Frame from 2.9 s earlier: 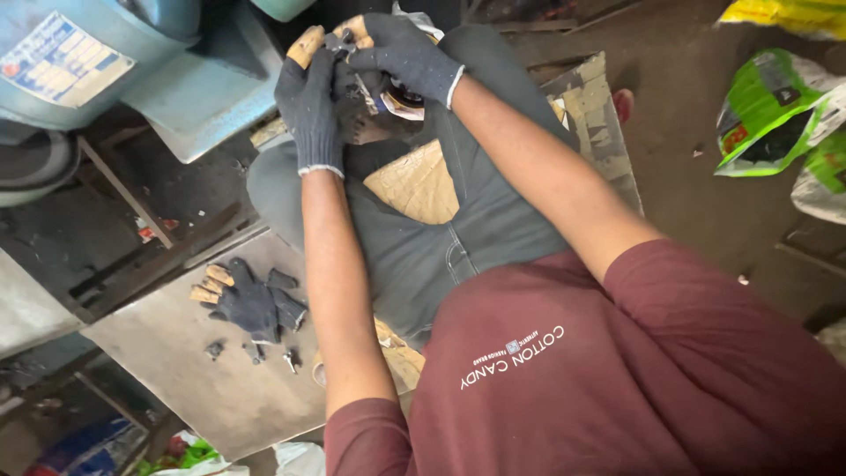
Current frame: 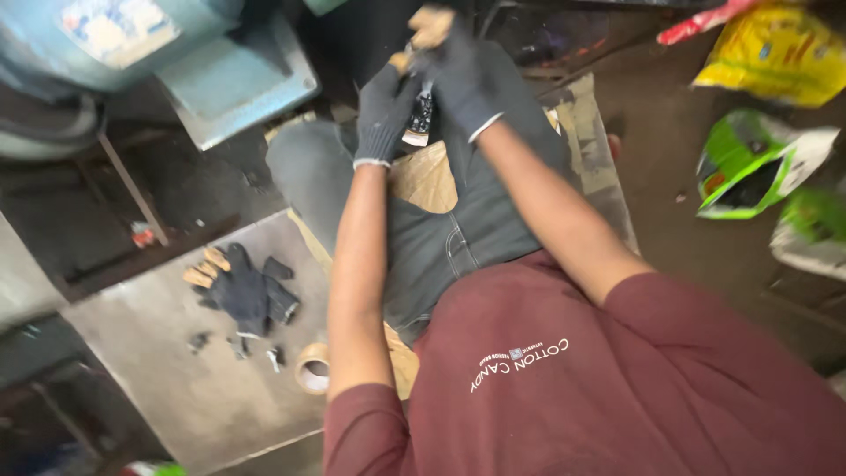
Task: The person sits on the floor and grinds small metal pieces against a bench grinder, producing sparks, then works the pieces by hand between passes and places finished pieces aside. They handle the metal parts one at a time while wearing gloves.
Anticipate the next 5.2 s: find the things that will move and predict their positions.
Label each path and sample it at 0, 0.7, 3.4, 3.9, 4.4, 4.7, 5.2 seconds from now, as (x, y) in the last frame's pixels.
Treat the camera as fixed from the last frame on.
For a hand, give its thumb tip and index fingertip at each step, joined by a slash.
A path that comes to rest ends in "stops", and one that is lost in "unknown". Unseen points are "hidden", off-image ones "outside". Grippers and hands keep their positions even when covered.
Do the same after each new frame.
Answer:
small metal piece: (415, 56) (362, 50) hidden hidden hidden hidden hidden
small metal piece: hidden hidden hidden hidden hidden (404, 48) (371, 38)
left hand: (410, 87)/(402, 70) (374, 67)/(369, 70) (391, 76)/(376, 81) (414, 108)/(404, 98) (427, 79)/(429, 70) (411, 67)/(414, 67) (379, 45)/(377, 44)
right hand: (424, 38)/outside (379, 58)/(374, 55) unknown

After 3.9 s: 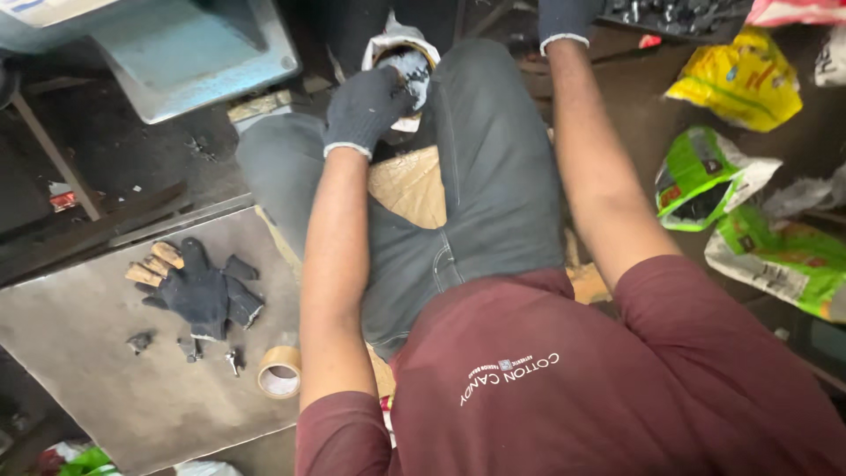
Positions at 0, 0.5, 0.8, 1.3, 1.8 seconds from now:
small metal piece: hidden hidden (405, 36) (366, 16) outside
left hand: (405, 100)/(394, 87) (426, 75)/(428, 64) (410, 59)/(412, 57) (375, 26)/(372, 23) (351, 18)/(356, 29)

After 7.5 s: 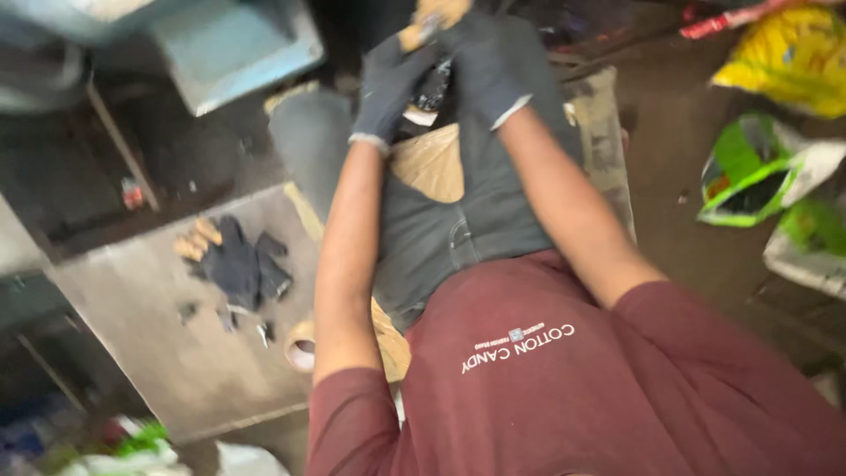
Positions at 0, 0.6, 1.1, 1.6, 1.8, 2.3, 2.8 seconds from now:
small metal piece: (430, 28) (373, 28) (371, 19) (375, 21) (376, 21) (380, 23) (379, 3)
left hand: (427, 55)/(430, 38) (386, 44)/(378, 47) (374, 23)/(370, 39) (385, 22)/(377, 45) (379, 23)/(375, 28) (372, 33)/(372, 27) (376, 16)/(377, 20)
right hand: (436, 31)/(427, 10) (382, 34)/(389, 38) (382, 21)/(382, 23) (395, 2)/(400, 7) (392, 5)/(401, 11) (387, 22)/(391, 24) outside

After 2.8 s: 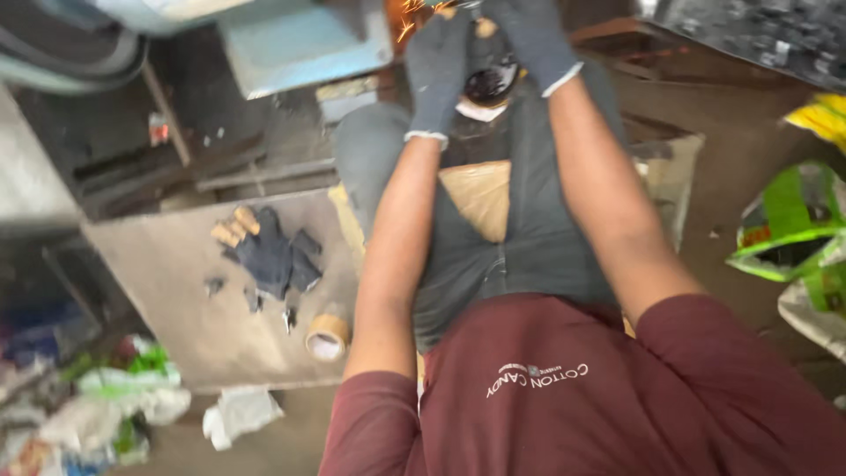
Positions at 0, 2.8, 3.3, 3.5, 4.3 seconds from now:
small metal piece: hidden outside (500, 84) (509, 83) (480, 31)
left hand: (459, 20)/(457, 22) (508, 83)/(502, 77) (491, 83)/(506, 54) (495, 90)/(508, 60) (475, 57)/(475, 45)
right hand: (490, 1)/outside outside (504, 85)/(491, 80) (519, 76)/(507, 76) (483, 56)/(477, 35)

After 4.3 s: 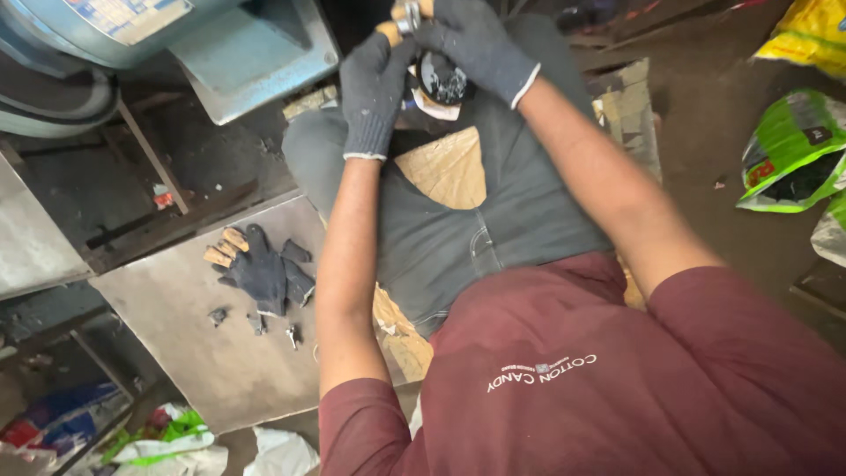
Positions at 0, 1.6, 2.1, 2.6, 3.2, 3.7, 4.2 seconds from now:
small metal piece: hidden hidden hidden (440, 47) (390, 13) (387, 22) hidden
left hand: (410, 43)/(409, 33) (420, 31)/(408, 36) (458, 70)/(445, 71) (445, 63)/(451, 58) (400, 36)/(397, 36) (391, 29)/(389, 41) (399, 22)/(393, 36)

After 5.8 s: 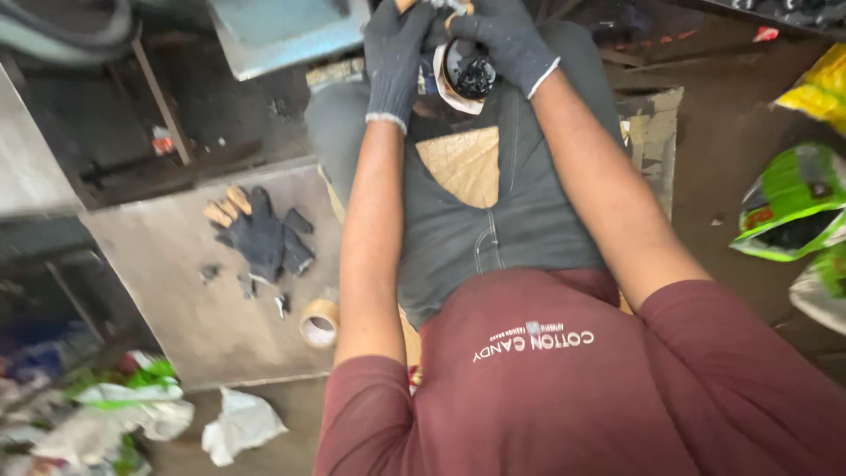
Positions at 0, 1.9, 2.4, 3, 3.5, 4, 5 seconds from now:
small metal piece: hidden hidden (453, 46) (471, 15) (439, 5) outside outside
left hand: (434, 5)/outside (490, 53)/(479, 51) (464, 48)/(461, 26) (459, 34)/(460, 26) (438, 15)/(433, 14) (432, 6)/(432, 17) (436, 8)/outside

